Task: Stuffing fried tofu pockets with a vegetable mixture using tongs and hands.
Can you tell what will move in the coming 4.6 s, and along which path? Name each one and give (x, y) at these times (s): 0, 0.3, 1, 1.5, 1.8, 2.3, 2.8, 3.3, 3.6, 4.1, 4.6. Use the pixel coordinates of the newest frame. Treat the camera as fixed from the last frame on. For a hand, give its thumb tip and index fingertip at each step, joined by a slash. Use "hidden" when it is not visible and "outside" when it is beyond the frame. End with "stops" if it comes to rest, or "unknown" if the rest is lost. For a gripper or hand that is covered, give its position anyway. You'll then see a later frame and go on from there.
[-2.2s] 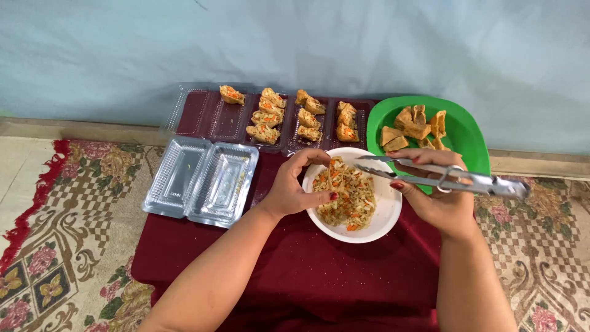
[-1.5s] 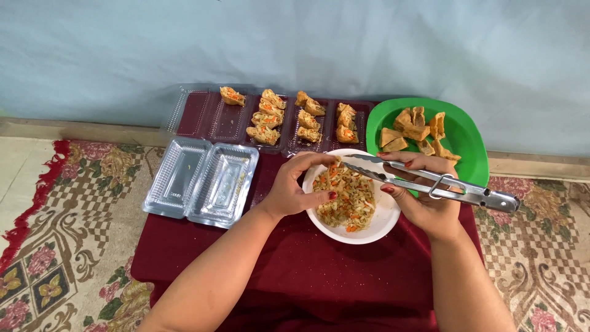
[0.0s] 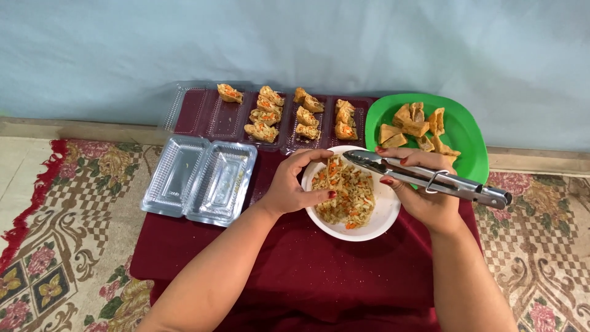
metal tongs: (428, 178) (421, 188) (414, 198) (411, 197) (416, 195) (415, 199) (450, 177) (409, 183) (397, 184) (446, 174) (423, 183)
right hand: (378, 175)/(405, 159) (373, 186)/(398, 173) (370, 193)/(393, 183) (368, 194)/(389, 185) (371, 195)/(395, 182) (371, 196)/(394, 186) (404, 183)/(435, 162) (375, 206)/(381, 184) (369, 211)/(375, 198) (398, 182)/(428, 162) (373, 184)/(403, 166)

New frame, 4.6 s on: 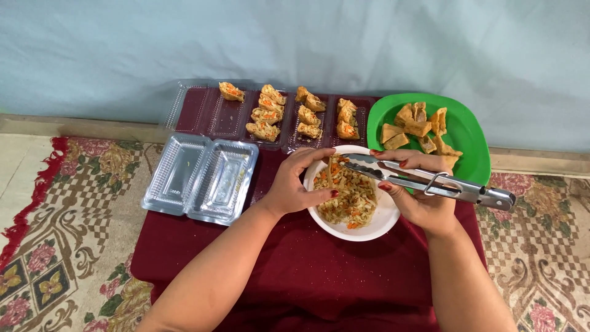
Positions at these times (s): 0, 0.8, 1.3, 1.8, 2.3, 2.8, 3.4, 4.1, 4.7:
metal tongs: (427, 181) (426, 163) (441, 169) (432, 183) (442, 184) (437, 178) (399, 191) (454, 169) (448, 168)
right hand: (376, 182)/(406, 164) (391, 174)/(420, 149) (398, 176)/(427, 152) (387, 186)/(415, 166) (393, 191)/(419, 169) (402, 205)/(411, 171) (369, 214)/(371, 187) (409, 185)/(438, 158) (409, 178)/(436, 155)

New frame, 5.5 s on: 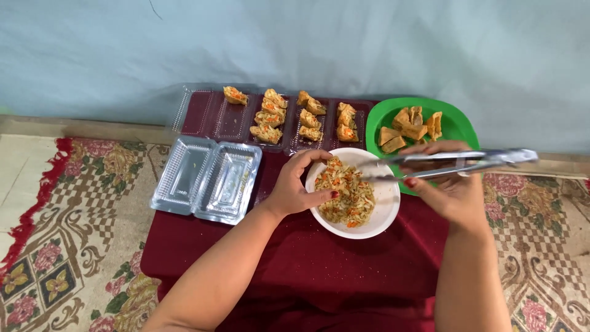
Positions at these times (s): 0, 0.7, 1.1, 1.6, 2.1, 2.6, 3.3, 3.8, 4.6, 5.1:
metal tongs: (447, 165) (403, 166) (405, 165) (405, 165) (405, 165) (405, 165) (405, 165) (405, 165) (382, 172) (407, 176)
stuffed fried tofu pocket: (334, 172) (337, 171) (340, 178) (334, 180) (337, 178) (342, 183) (342, 186) (342, 185) (333, 172) (330, 170)
left hand: (332, 197)/(328, 158) (341, 194)/(332, 156) (348, 196)/(332, 162) (352, 196)/(335, 165) (341, 198)/(338, 164) (337, 193)/(337, 174) (340, 197)/(341, 177) (338, 194)/(341, 175) (330, 182)/(323, 166) (329, 179)/(320, 163)
right hand: (411, 184)/(432, 155) (386, 182)/(400, 168) (404, 195)/(409, 173) (345, 172)/(343, 165) (346, 186)/(348, 174) (354, 176)/(350, 176) (348, 182)/(347, 180) (342, 184)/(343, 175) (384, 199)/(398, 144) (381, 189)/(374, 166)

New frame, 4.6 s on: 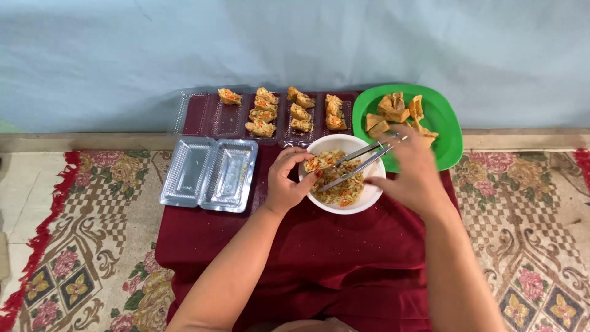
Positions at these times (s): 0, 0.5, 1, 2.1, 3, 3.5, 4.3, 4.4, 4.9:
metal tongs: (365, 160) (389, 162) (405, 171) (417, 170) (405, 156) (407, 156) (400, 167) (397, 168) (377, 171)
right hand: (369, 183)/(378, 133) (366, 175)/(359, 155) (383, 187)/(374, 169) (390, 173)/(386, 170) (375, 170)/(365, 153) (377, 169)/(368, 152) (376, 176)/(369, 156) (369, 178)/(364, 157) (338, 182)/(329, 153)

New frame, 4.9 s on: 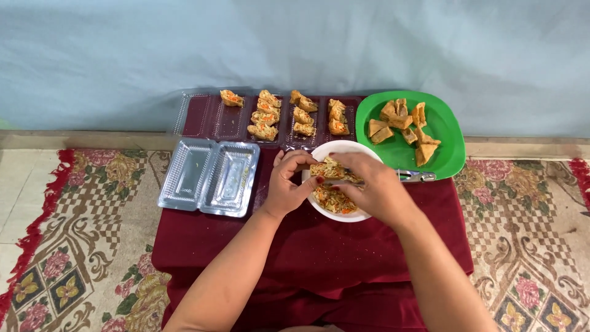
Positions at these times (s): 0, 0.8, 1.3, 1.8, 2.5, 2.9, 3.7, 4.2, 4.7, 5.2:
stuffed fried tofu pocket: (326, 170) (331, 177) (334, 176) (258, 130) (231, 105) stops
left hand: (326, 178)/(316, 165) (332, 187)/(324, 170) (326, 183)/(324, 166) (248, 139)/(252, 121) (225, 113)/(223, 101) (222, 113)/(220, 97) (346, 167)/(339, 172) (282, 144)/(314, 147) (267, 142)/(309, 149) (270, 137)/(308, 146)
right hand: (341, 186)/(333, 157) (344, 186)/(337, 180) (358, 201)/(368, 179) (376, 199)/(383, 186) (371, 198)/(379, 190) (372, 198)/(379, 193) (395, 181)/(391, 174) (442, 136)/(446, 131) (406, 132)/(410, 117) (411, 128)/(411, 113)

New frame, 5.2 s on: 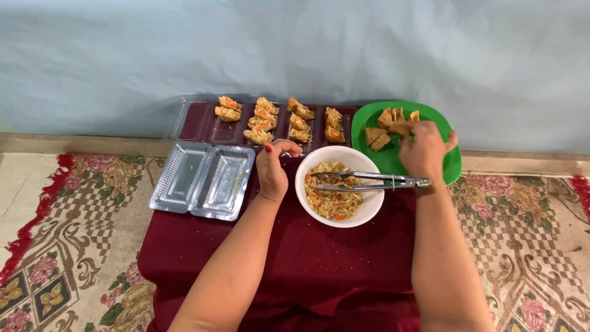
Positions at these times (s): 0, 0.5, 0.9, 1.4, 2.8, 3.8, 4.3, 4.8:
metal tongs: (372, 182) (372, 182) (372, 182) (372, 182) (400, 179) (407, 195) (407, 196) (380, 195)
empty fried tofu pocket: (402, 128) (446, 141) (348, 179) (333, 176) (321, 152) stops
left hand: (263, 145)/(302, 154) (306, 154)/(306, 149) (335, 182)/(331, 144) (335, 192)/(332, 154) (318, 167)/(313, 145) (319, 163)/(311, 144) (316, 164)/(313, 143) (321, 163)/(313, 143)
right hand: (405, 139)/(405, 124) (455, 152)/(462, 133) (369, 180)/(358, 163) (352, 174)/(338, 162) (387, 190)/(381, 170) (401, 206)/(397, 194) (390, 199)/(398, 194) (370, 202)/(369, 194)

